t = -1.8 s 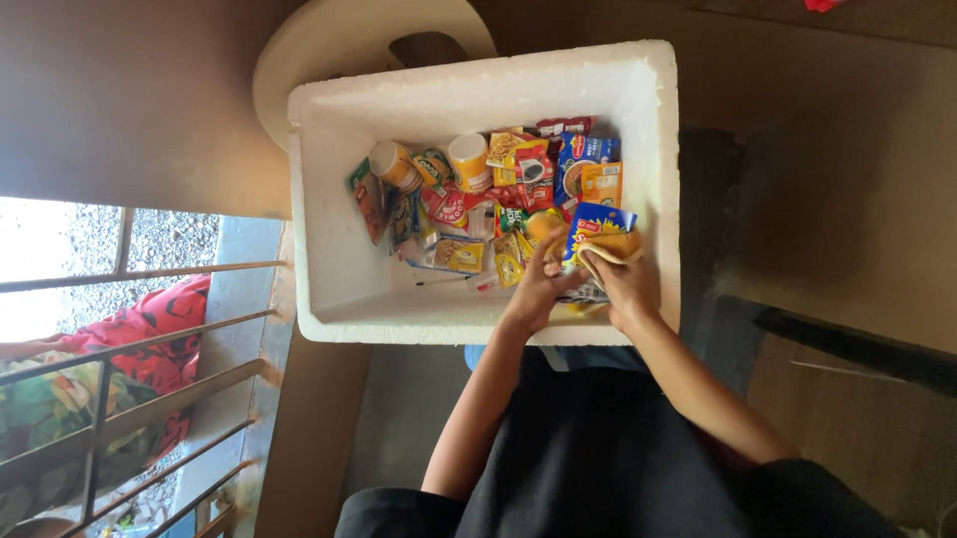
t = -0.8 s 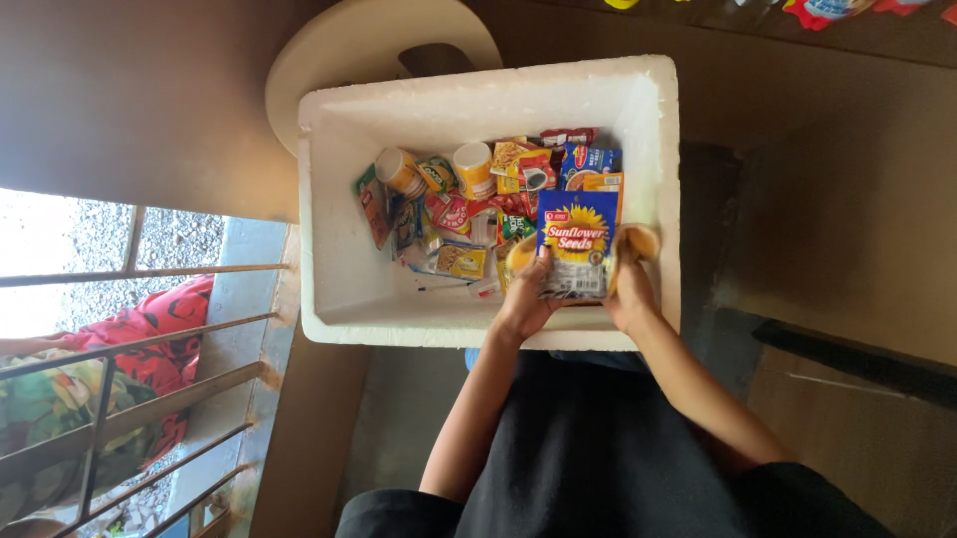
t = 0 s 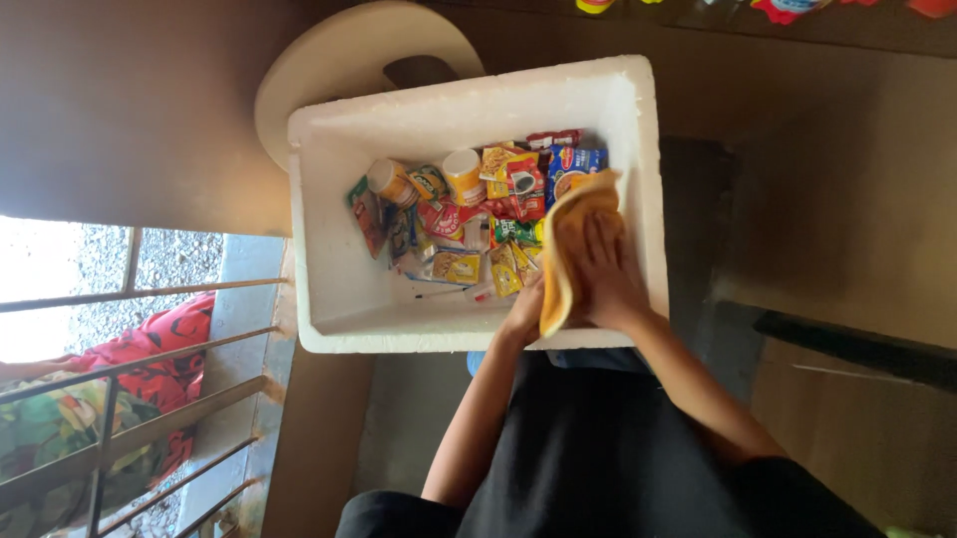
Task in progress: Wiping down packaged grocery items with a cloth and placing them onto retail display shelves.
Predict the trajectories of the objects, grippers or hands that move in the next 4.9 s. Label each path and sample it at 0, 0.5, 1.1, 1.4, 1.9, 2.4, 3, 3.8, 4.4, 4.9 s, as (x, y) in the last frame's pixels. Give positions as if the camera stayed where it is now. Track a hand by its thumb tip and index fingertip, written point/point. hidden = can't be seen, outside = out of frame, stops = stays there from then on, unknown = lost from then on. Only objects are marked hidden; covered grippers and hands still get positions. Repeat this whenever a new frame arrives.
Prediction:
blue sunflower seeds packet: hidden hidden (589, 243) (549, 234) (571, 242) (546, 238) (596, 258) (546, 210) (519, 220) (510, 218)
orange cloth: (576, 247) (569, 259) (606, 260) (602, 262) (585, 270) (608, 248) (619, 272) (576, 257) (598, 246) (552, 208)
left hand: (554, 271)/(570, 263) (526, 241)/(567, 243) (561, 253)/(567, 230) (532, 243)/(538, 228) (551, 251)/(570, 241) (560, 262)/(536, 226) (598, 302)/(604, 266) (523, 236)/(536, 221) (495, 235)/(502, 214) (549, 247)/(572, 232)
right hand: (568, 306)/(563, 224) (573, 277)/(572, 252) (588, 260)/(589, 243) (598, 246)/(594, 251) (578, 263)/(579, 251) (624, 239)/(604, 228) (635, 234)/(619, 235) (578, 267)/(565, 247) (598, 230)/(600, 237) (552, 209)/(565, 175)

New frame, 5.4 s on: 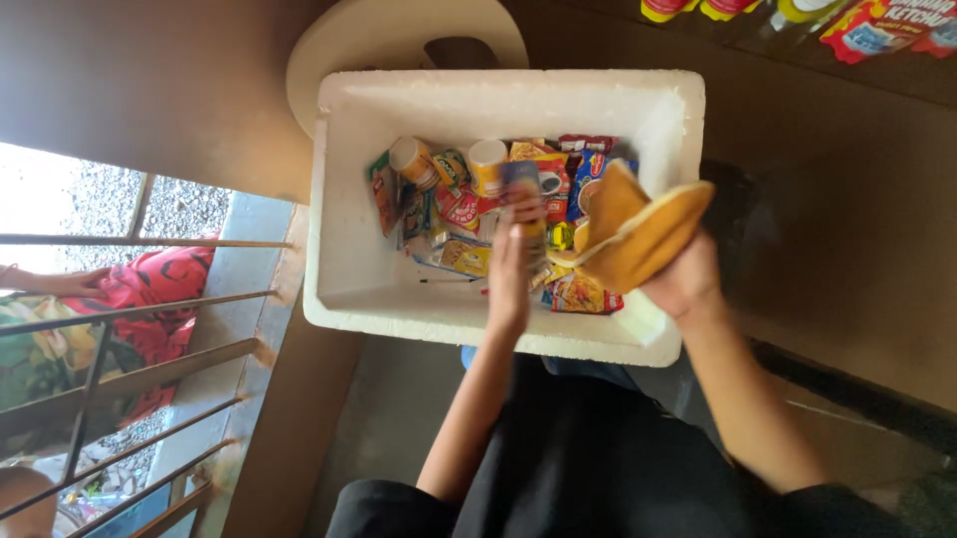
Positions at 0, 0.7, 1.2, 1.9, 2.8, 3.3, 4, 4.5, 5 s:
blue sunflower seeds packet: (523, 218) (604, 236) (567, 244) (605, 190) (893, 131) hidden hidden hidden hidden
orange cloth: (636, 233) (620, 248) (653, 239) (622, 303) (622, 303) hidden hidden hidden hidden
left hand: (513, 227)/(514, 203) (603, 278)/(551, 222) (557, 266)/(552, 232) (577, 208)/(572, 164) (776, 155)/(778, 114) unknown
right hand: (681, 205)/(638, 198) (619, 232)/(619, 223) (678, 220)/(659, 207) (656, 213)/(662, 178) (822, 166)/(841, 127) unknown

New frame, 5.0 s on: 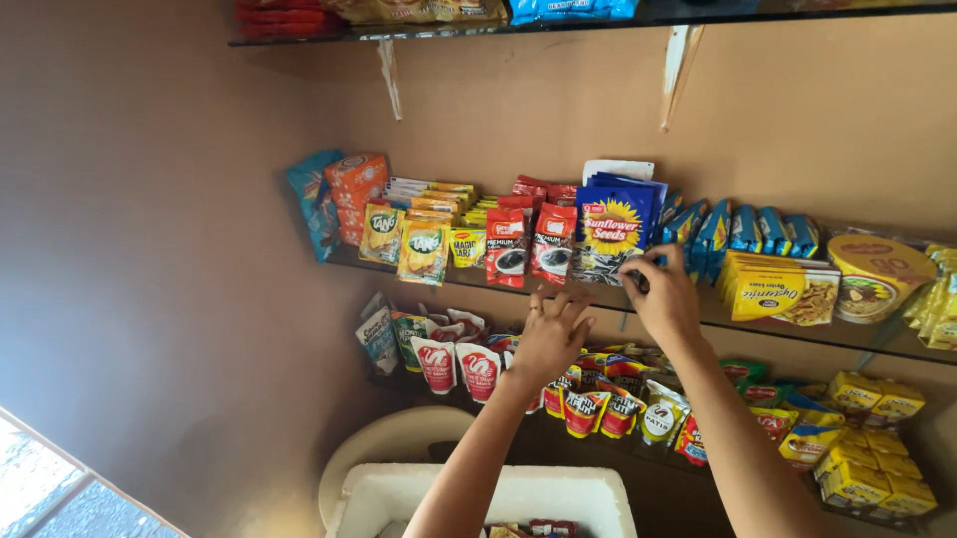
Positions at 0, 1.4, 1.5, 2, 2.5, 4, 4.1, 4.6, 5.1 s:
blue sunflower seeds packet: (612, 236) (615, 221) (615, 221) (615, 221) (615, 221) (615, 221) (615, 221) (590, 225) (596, 224)
red coffee sachet: (505, 248) (520, 232) (521, 230) (522, 233) (526, 225) (517, 217) (515, 217) (508, 220) (507, 217)
left hand: (590, 321)/(593, 297) (531, 274)/(521, 236) (527, 272)/(528, 236) (528, 259)/(561, 236) (527, 250)/(536, 207) (533, 259)/(550, 239) (532, 260)/(550, 242) (537, 266)/(557, 237) (538, 267)/(557, 239)
right hand: (621, 279)/(625, 271) (571, 239)/(577, 233) (579, 231)/(580, 230) (588, 207)/(585, 200) (560, 259)/(561, 228) (572, 250)/(560, 218) (592, 243)/(582, 213) (626, 255)/(625, 218) (605, 275)/(612, 246)

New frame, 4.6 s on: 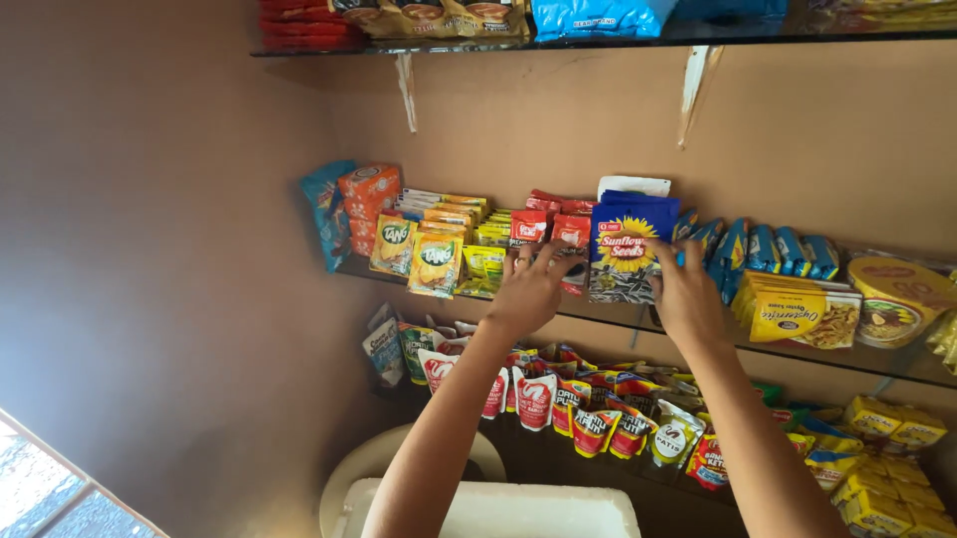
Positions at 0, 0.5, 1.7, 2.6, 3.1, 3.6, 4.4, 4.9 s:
left hand: (554, 288)/(577, 257) (555, 289)/(577, 260) (565, 277)/(570, 234) (585, 312)/(590, 261) outside outside outside outside
right hand: (651, 279)/(652, 240) (627, 300)/(636, 269) (602, 306)/(609, 304) (614, 319)/(613, 297) outside outside outside outside

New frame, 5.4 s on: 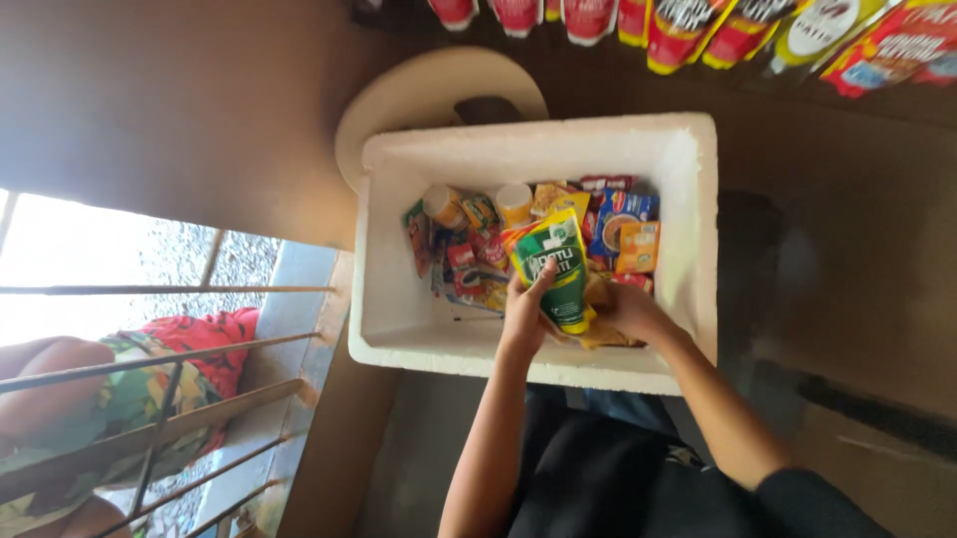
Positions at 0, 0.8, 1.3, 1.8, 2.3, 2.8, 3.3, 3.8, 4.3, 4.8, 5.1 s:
orange cloth: (604, 311) (825, 321) (695, 309) (749, 314) (701, 338) (706, 339) (709, 347) (689, 359) (772, 347) (746, 379) (763, 361)
green Datu Puti pouch: (555, 272) (563, 248) (660, 270) (651, 277) (611, 238) (636, 261) (660, 269) (663, 280) (695, 323) (706, 359) (685, 304)
left hand: (548, 264)/(555, 256) (539, 235)/(570, 229) (653, 267)/(663, 273) (612, 242)/(645, 237) (554, 227)/(614, 202) (654, 253)/(659, 237) (697, 287)/(699, 255) (690, 295)/(694, 262) (713, 362)/(697, 269) (703, 385)/(721, 304) (703, 309)/(680, 259)
right hand: (589, 321)/(586, 299) (924, 323)/(877, 266) (666, 320)/(709, 264) (800, 286)/(743, 246) (738, 313)/(712, 289) (662, 338)/(703, 301) (681, 335)/(720, 299) (685, 339)/(698, 316) (705, 322)/(723, 284) (752, 303)/(720, 296) (718, 331)/(715, 301)

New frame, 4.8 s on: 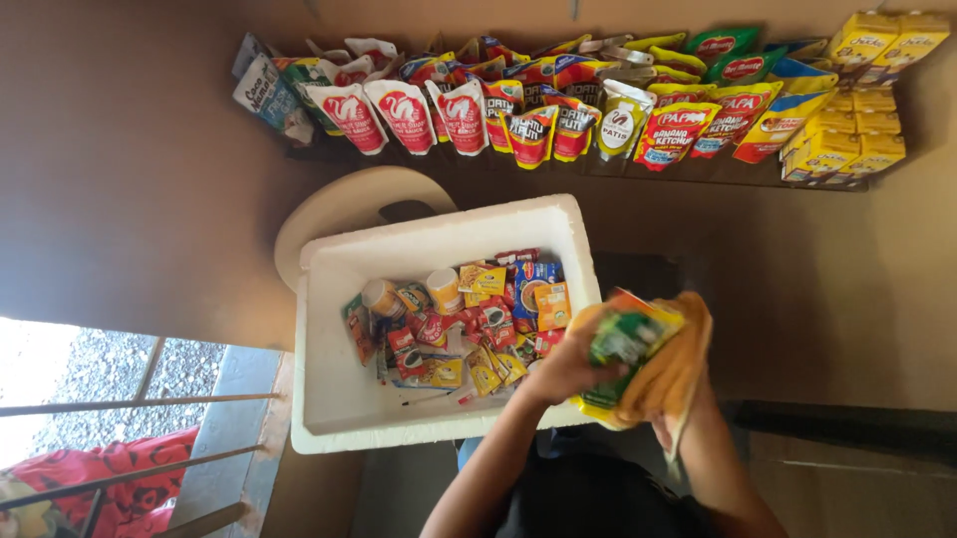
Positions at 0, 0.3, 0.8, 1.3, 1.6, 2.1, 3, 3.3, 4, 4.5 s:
orange cloth: (670, 366) (667, 342) (626, 361) (692, 309) (654, 299) (635, 311) (636, 303) (621, 335) (594, 325) (568, 280)
green Datu Puti pouch: (625, 353) (596, 308) (610, 298) (578, 295) (609, 334) (538, 271) (562, 279) (618, 272) (590, 280) (461, 270)
left hand: (626, 375)/(623, 301) (603, 307)/(582, 271) (611, 308)/(613, 292) (580, 298)/(584, 289) (615, 345)/(603, 300) (536, 268)/(538, 250) (593, 322)/(555, 262) (611, 345)/(572, 264) (567, 332)/(568, 287) (454, 293)/(465, 272)
right hand: (663, 301)/(640, 301) (634, 327)/(627, 304) (641, 305)/(629, 287) (720, 284)/(677, 258) (644, 288)/(639, 269) (619, 313)/(619, 266) (674, 282)/(639, 262) (641, 293)/(623, 273) (621, 283)/(612, 266) (589, 279)/(590, 267)

